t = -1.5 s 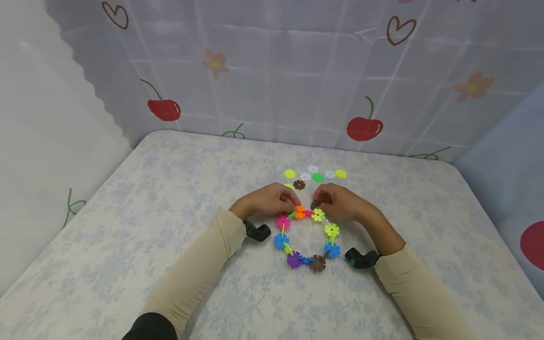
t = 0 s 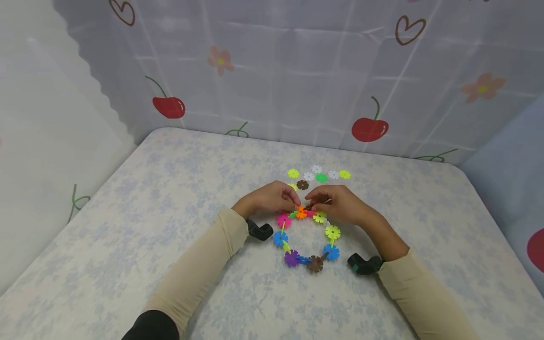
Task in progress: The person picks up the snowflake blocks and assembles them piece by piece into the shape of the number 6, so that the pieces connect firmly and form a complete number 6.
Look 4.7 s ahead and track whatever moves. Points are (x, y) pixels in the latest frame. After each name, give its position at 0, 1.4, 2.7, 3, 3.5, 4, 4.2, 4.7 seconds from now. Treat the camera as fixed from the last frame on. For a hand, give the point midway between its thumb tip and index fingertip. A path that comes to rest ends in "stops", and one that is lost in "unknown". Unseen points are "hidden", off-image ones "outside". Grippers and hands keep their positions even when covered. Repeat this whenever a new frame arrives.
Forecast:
green snowflake block: (321, 178) (323, 202) (314, 204) stops
yellow snowflake block: (345, 175) (345, 175) (345, 175) (345, 175) (345, 175) (345, 177) (349, 184) (345, 193)
right hand: (313, 204) (327, 200) (318, 201) (317, 202) (324, 193) (349, 185) (353, 189) (348, 191)

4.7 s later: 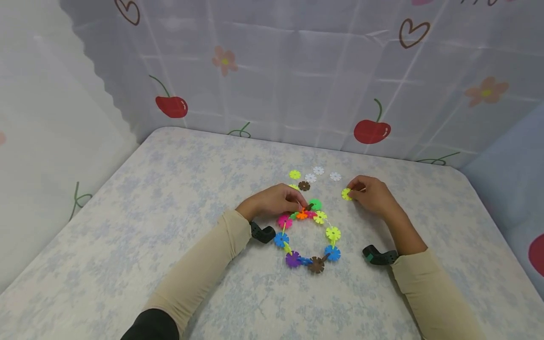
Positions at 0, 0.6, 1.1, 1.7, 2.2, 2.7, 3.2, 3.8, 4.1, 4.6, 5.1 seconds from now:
multicolored snowflake block ring: (308, 241) (307, 241) (308, 241) (309, 242) (308, 241) (302, 248) (301, 249) (301, 248) (301, 249) stops
brown snowflake block: (309, 208) (308, 209) (308, 209) (308, 210) (307, 209) (295, 215) (293, 216) (293, 215) (293, 216) stops
green snowflake block: (316, 205) (317, 206) (316, 205) (315, 206) (314, 206) (301, 209) (299, 210) stops
yellow snowflake block: (347, 195) (325, 200) (322, 201) (321, 201) (321, 201) (307, 204) stops
brown snowflake block: (304, 186) (304, 186) (304, 186) (304, 186) (304, 186) (304, 186) (305, 187) (315, 199) (312, 199) stops
right hand: (350, 192) (329, 198) (328, 200) (326, 200) (325, 201) (311, 203) (312, 192) (320, 195) (316, 195) (315, 196) (310, 197)

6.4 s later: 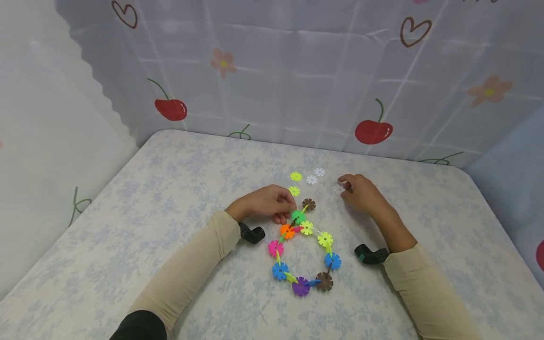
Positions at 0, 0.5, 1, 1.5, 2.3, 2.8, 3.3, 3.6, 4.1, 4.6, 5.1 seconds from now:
white snowflake block: (341, 186) (339, 194) (321, 202) (310, 201) stops
white snowflake block: (312, 179) (312, 179) (312, 179) (312, 179) (312, 179) (312, 179) (312, 179) (312, 179) (319, 189) (323, 195) (321, 201)
right hand: (343, 190) (341, 196) (327, 202) (316, 203) (313, 205) (313, 205) (321, 191) (323, 193) (324, 193) (325, 196) (324, 200)

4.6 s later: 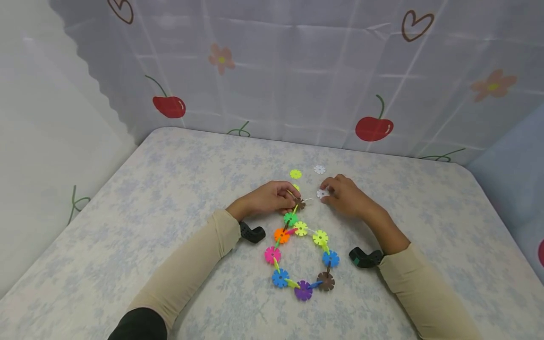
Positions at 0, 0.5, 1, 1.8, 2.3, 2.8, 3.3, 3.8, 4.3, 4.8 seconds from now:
white snowflake block: (322, 194) (320, 199) (316, 201) (315, 200) stops
white snowflake block: (320, 169) (320, 169) (320, 169) (320, 169) (319, 169) (323, 179) (330, 199) (325, 199) (327, 202) (321, 201)
right hand: (325, 194) (323, 198) (320, 199) (321, 196) (324, 171) (326, 179) (333, 195) (329, 198) (331, 202) (325, 202)

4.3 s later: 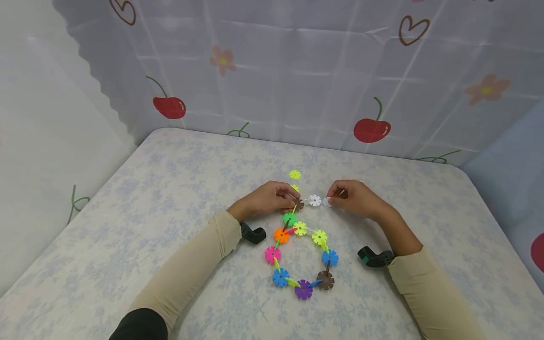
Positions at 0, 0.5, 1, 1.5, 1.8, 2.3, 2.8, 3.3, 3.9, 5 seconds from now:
brown snowflake block: (286, 228) (285, 228) (285, 230) (286, 233) (286, 234) (278, 240) stops
green snowflake block: (290, 219) (290, 220) (289, 221) (289, 224) (289, 225) (280, 230) stops
yellow snowflake block: (294, 210) (293, 210) (291, 211) (291, 213) (291, 214) (281, 219) stops
brown snowflake block: (298, 204) (297, 205) (295, 205) (294, 208) (293, 209) (283, 212) stops
white snowflake block: (306, 201) (304, 200) (300, 200) (299, 201) (299, 202) (288, 206) stops
white snowflake block: (314, 200) (312, 198) (308, 197) (307, 198) (306, 199) (296, 202) stops
white snowflake block: (327, 201) (322, 200) (317, 197) (315, 198) (314, 199) (305, 202) stops
yellow snowflake block: (295, 175) (295, 175) (295, 175) (295, 175) (295, 175) (295, 175) (298, 178) (322, 198) (316, 203) (314, 204)
right hand: (331, 201) (326, 201) (320, 201) (318, 201) (317, 202) (317, 194) (301, 178) (325, 198) (323, 200) (320, 203)

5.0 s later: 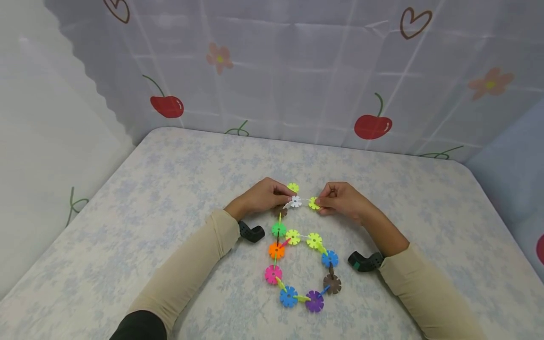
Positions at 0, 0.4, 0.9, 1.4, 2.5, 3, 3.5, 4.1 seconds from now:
yellow snowflake block: (293, 188) (293, 188) (293, 188) (295, 190) (326, 206) stops
right hand: (320, 202) (319, 205) (319, 194) (301, 190) (333, 207) (332, 209) (327, 210) (327, 212)

